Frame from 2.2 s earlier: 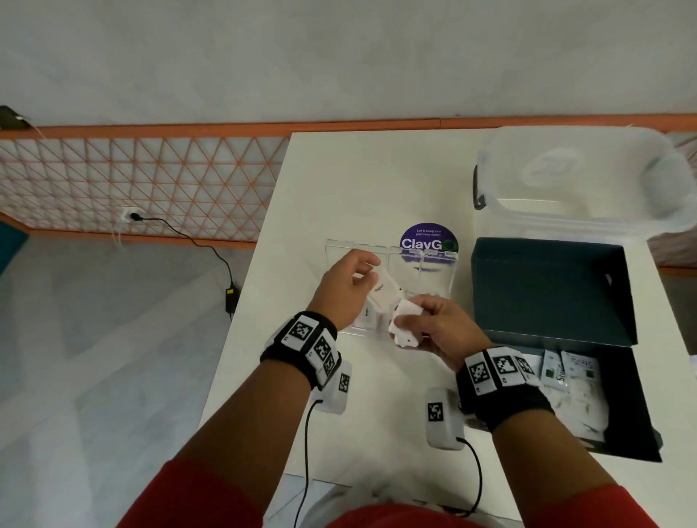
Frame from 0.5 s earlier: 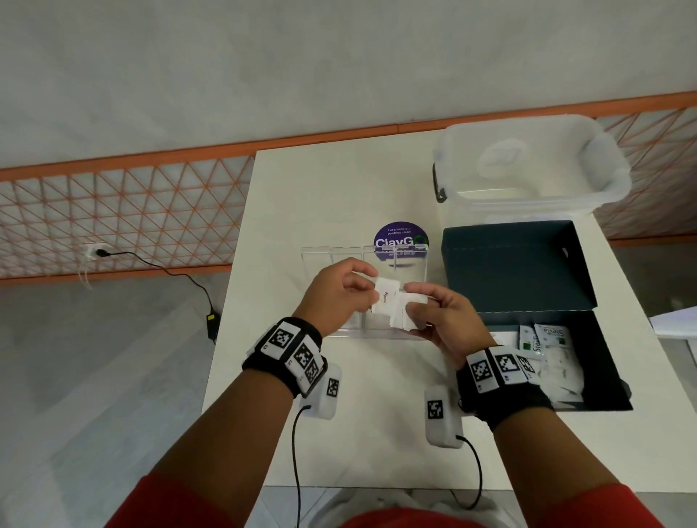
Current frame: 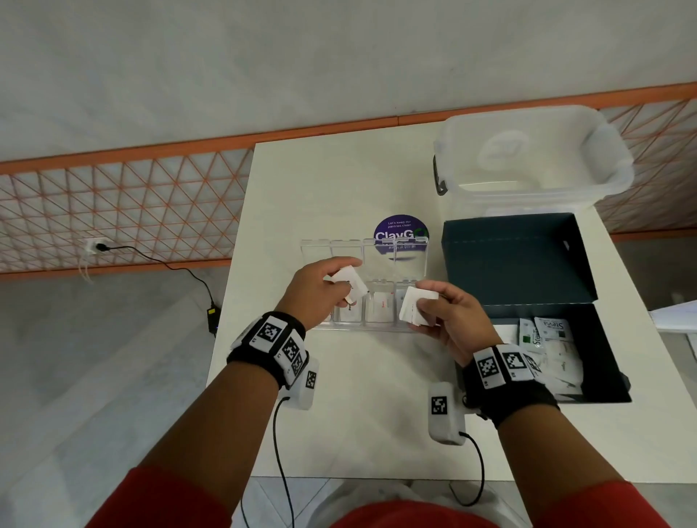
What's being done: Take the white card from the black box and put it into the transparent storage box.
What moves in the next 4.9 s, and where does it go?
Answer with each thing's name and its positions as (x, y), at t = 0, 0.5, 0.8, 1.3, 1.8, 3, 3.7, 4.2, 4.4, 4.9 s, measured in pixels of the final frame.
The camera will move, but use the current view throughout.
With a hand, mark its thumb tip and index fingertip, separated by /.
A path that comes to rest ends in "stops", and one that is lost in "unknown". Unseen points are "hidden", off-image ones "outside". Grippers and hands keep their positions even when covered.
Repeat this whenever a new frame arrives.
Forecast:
small stack of white cards: (417, 306) (416, 301) (410, 301) (398, 300) (371, 313) (384, 302) (345, 304) stops
white card: (351, 283) (348, 292) (354, 304) hidden hidden hidden hidden hidden hidden hidden
left hand: (342, 286)/(363, 265) (336, 291)/(342, 291) (348, 303)/(348, 302) (358, 286)/(363, 291) (373, 277)/(363, 255) (376, 301)/(383, 284) (335, 284)/(337, 278) (387, 301)/(387, 298) (463, 374)/(456, 317) (494, 401)/(469, 324)
right hand: (418, 303)/(415, 288) (417, 300)/(411, 286) (412, 302)/(406, 289) (405, 302)/(401, 288) (374, 309)/(377, 297) (392, 308)/(390, 294) (397, 314)/(399, 307) (468, 321)/(466, 313) (517, 313)/(514, 309) (461, 341)/(470, 340)

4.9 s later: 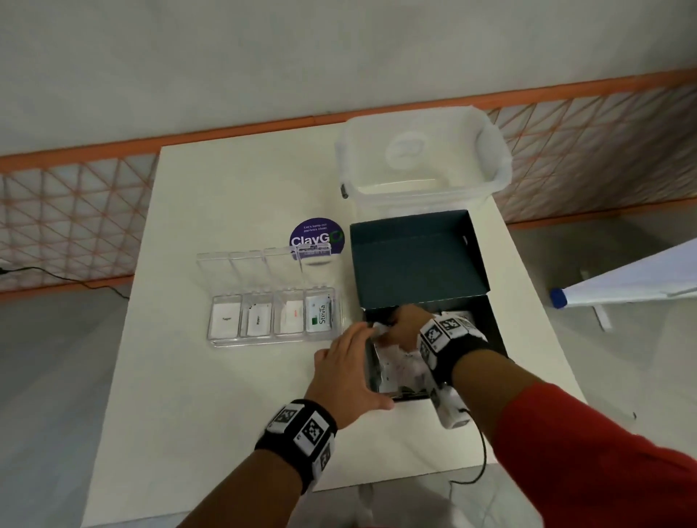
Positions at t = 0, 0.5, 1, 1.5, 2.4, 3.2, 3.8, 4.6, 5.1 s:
large bunch of white cards: hidden hidden hidden hidden hidden hidden (443, 348) (289, 325) (253, 322)
left hand: (397, 400)/(373, 325) (396, 398)/(365, 331) (396, 397)/(364, 333) (395, 398)/(364, 334) (395, 401)/(365, 335) (394, 401)/(366, 335) (396, 400)/(365, 333) (306, 331)/(284, 286) (263, 344)/(256, 289)
right hand: (372, 342)/(383, 339) (416, 375)/(396, 365) (412, 384)/(377, 365) (425, 373)/(405, 370) (492, 388)/(458, 363) (451, 365)/(435, 361) (440, 363)/(425, 351) (257, 311)/(261, 312) (249, 306)/(240, 294)

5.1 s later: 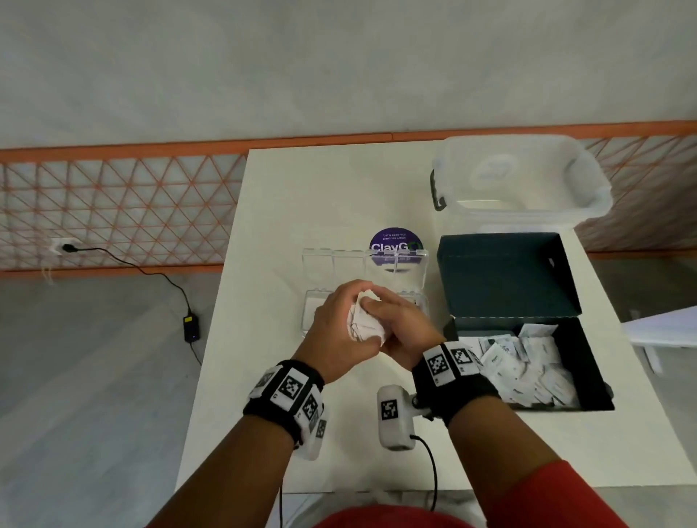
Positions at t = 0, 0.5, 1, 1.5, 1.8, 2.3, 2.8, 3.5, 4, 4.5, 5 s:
large bunch of white cards: (366, 317) (368, 325) (393, 316) (413, 319) (413, 319) (395, 326) (398, 333) (421, 335) (409, 326) (399, 326) (403, 327)
white card: hidden (360, 298) (332, 296) (348, 313) (355, 313) hidden hidden hidden hidden hidden hidden
white card: hidden hidden hidden hidden hidden (386, 304) (359, 298) (349, 313) hidden hidden hidden
left hand: (379, 338)/(375, 286) (359, 311)/(360, 293) (320, 298)/(326, 274) (343, 308)/(351, 299) (346, 305)/(352, 304) (375, 290)/(371, 283) (347, 290)/(350, 284) (342, 302)/(346, 295) (403, 311)/(391, 303) (395, 319)/(385, 298) (365, 305)/(367, 298)
right hand: (361, 301)/(351, 290) (364, 324)/(362, 295) (391, 311)/(391, 286) (411, 313)/(413, 290) (411, 313)/(415, 289) (390, 316)/(388, 297) (390, 316)/(386, 303) (414, 306)/(408, 306) (406, 301)/(405, 291) (398, 311)/(395, 291) (391, 327)/(396, 293)

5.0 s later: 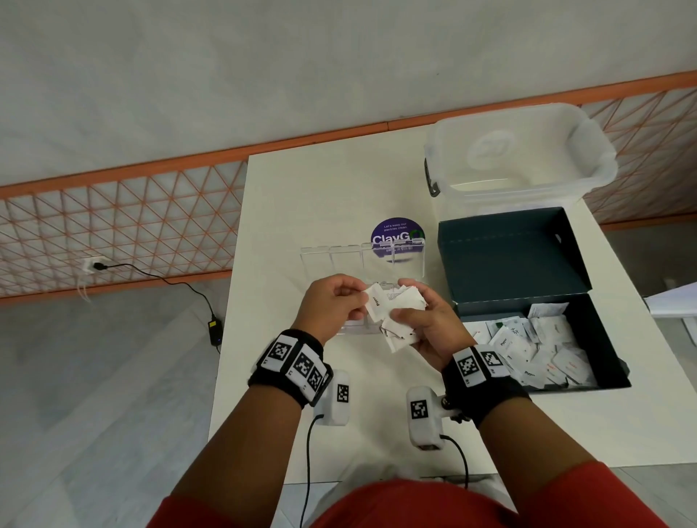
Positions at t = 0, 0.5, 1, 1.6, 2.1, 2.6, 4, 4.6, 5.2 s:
large bunch of white cards: (402, 317) (417, 312) (421, 314) (402, 317) (395, 317) (402, 320) (402, 316) (407, 326) (416, 327)
white card: (376, 302) (351, 304) (358, 308) hidden hidden hidden hidden hidden hidden
white card: hidden hidden hidden hidden hidden (371, 311) (381, 303) (372, 309) (350, 308)
left hand: (362, 298)/(364, 291) (342, 294)/(343, 288) (349, 305)/(356, 310) (393, 318)/(386, 297) (370, 304)/(375, 294) (366, 301)/(361, 282) (395, 317)/(386, 287) (360, 315)/(364, 284) (347, 291)/(352, 289)
right hand: (390, 318)/(394, 284) (408, 310)/(412, 282) (414, 305)/(418, 280) (397, 313)/(397, 284) (382, 321)/(389, 290) (388, 319)/(392, 290) (390, 309)/(396, 277) (393, 324)/(397, 289) (403, 323)/(407, 289)

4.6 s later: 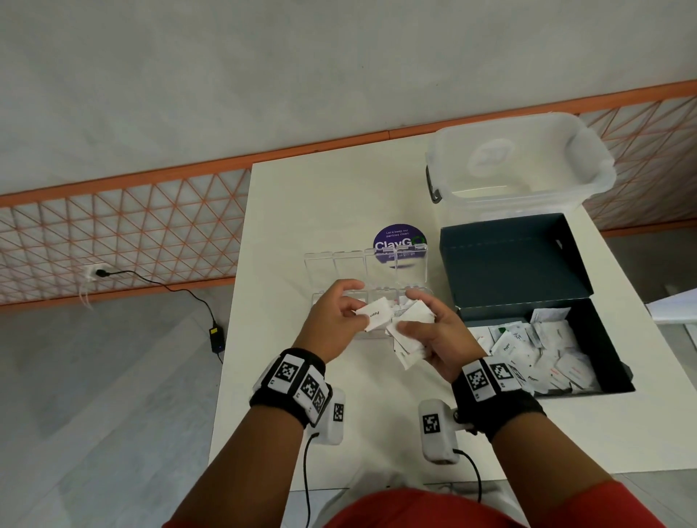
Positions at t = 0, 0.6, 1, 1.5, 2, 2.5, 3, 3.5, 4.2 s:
large bunch of white cards: (411, 331) (420, 332) (419, 333) (404, 327) (399, 329) (430, 322) (449, 323) (433, 320) (419, 326)
white card: (376, 314) (354, 314) (359, 316) hidden hidden hidden hidden hidden hidden
white card with red print: hidden hidden hidden hidden (379, 319) (370, 301) (387, 313) stops
left hand: (364, 320)/(368, 289) (350, 296)/(356, 294) (351, 308)/(363, 298) (391, 320)/(381, 300) (365, 315)/(369, 307) (355, 296)/(361, 289) (375, 307)/(384, 299) (386, 296)/(393, 296) (358, 293)/(365, 280)
right hand: (396, 329)/(401, 294) (406, 328)/(410, 294) (407, 326)/(411, 296) (397, 322)/(398, 291) (384, 340)/(390, 295) (417, 325)/(427, 289) (436, 324)/(448, 290) (427, 316)/(429, 286) (416, 326)/(413, 291)

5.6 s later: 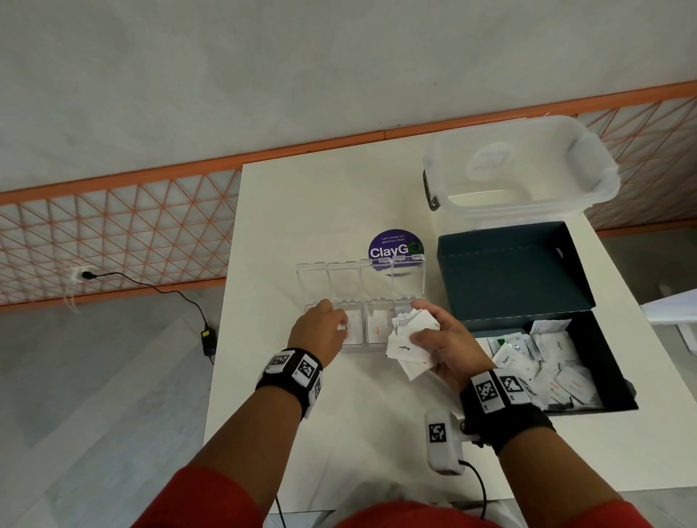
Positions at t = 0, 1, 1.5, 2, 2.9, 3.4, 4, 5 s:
white card: (404, 348) (372, 311) (349, 322) (351, 327) (350, 330) (350, 330) (350, 330) hidden
white card with red print: hidden hidden hidden hidden hidden (385, 332) (372, 314) (382, 326)
left hand: (344, 324)/(345, 318) (354, 304)/(362, 298) (338, 309)/(347, 307) (353, 318)/(350, 312) (342, 296)/(348, 298) (377, 333)/(379, 314) (359, 307)/(360, 300) (390, 305)/(385, 309)
right hand: (409, 340)/(407, 306) (406, 340)/(406, 303) (412, 337)/(414, 303) (408, 337)/(407, 303) (404, 337)/(398, 303) (394, 340)/(393, 304) (406, 340)/(406, 302) (430, 335)/(418, 301)

